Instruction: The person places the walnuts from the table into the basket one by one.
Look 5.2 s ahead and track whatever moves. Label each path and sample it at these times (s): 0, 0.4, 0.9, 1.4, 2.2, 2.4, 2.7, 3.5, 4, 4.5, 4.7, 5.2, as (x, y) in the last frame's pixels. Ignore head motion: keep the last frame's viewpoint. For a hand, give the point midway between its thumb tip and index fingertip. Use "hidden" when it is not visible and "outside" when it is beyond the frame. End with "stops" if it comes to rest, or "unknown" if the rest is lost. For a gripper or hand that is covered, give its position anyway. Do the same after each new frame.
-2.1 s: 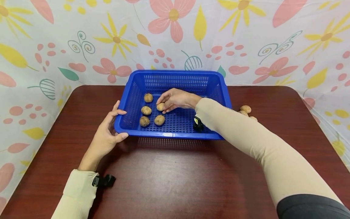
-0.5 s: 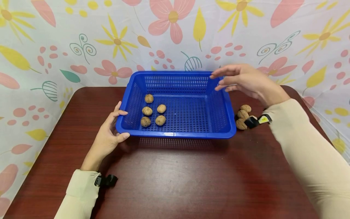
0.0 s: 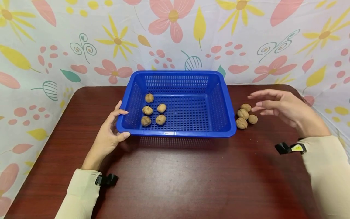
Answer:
small pale walnut: (253, 119) (253, 119) (253, 119) (253, 119) (257, 112) (253, 105) (237, 87) (177, 79) (169, 87) (165, 95) stops
right hand: (259, 100) (267, 114) (261, 117) (258, 119) (263, 111) (258, 103) (242, 85) (181, 76) (174, 85) (169, 94) stops

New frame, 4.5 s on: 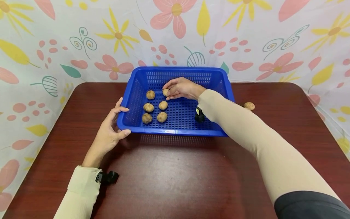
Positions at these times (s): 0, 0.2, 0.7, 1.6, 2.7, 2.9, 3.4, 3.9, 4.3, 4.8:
golden brown walnut: (249, 106) (249, 106) (249, 106) (249, 106) (249, 106) (249, 106) (249, 107) (254, 104) (257, 95) (238, 78)
right hand: (170, 91) (169, 93) (168, 92) (231, 73) (261, 104) (257, 104) (254, 105) (258, 103) (263, 94) (245, 75)

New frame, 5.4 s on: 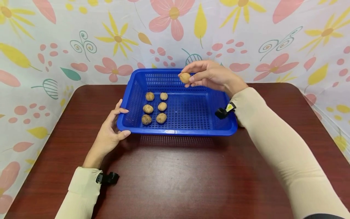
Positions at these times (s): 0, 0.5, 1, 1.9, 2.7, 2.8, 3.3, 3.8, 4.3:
golden brown walnut: (184, 78) (170, 90) (173, 112) (175, 119) stops
right hand: (191, 76) (175, 88) (177, 110) (178, 117) (207, 83) (220, 81) (254, 103) (255, 111) (249, 113)

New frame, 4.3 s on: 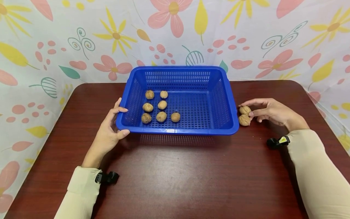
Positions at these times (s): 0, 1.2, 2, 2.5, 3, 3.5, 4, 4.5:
large tan walnut: (245, 111) (244, 83) (184, 71) (171, 81) (173, 95) (175, 104) stops
right hand: (251, 111) (252, 81) (190, 68) (175, 77) (177, 93) (179, 102) (179, 103) (181, 89)

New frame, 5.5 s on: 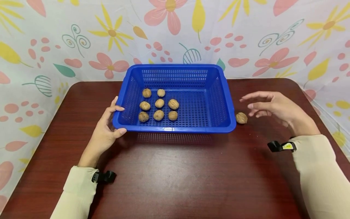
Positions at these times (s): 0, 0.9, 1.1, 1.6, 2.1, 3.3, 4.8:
brown ridged walnut: (242, 118) (241, 118) (241, 118) (244, 112) (242, 87) (174, 79) (174, 92)
right hand: (250, 103) (246, 116) (245, 116) (249, 111) (247, 85) (178, 76) (178, 89)

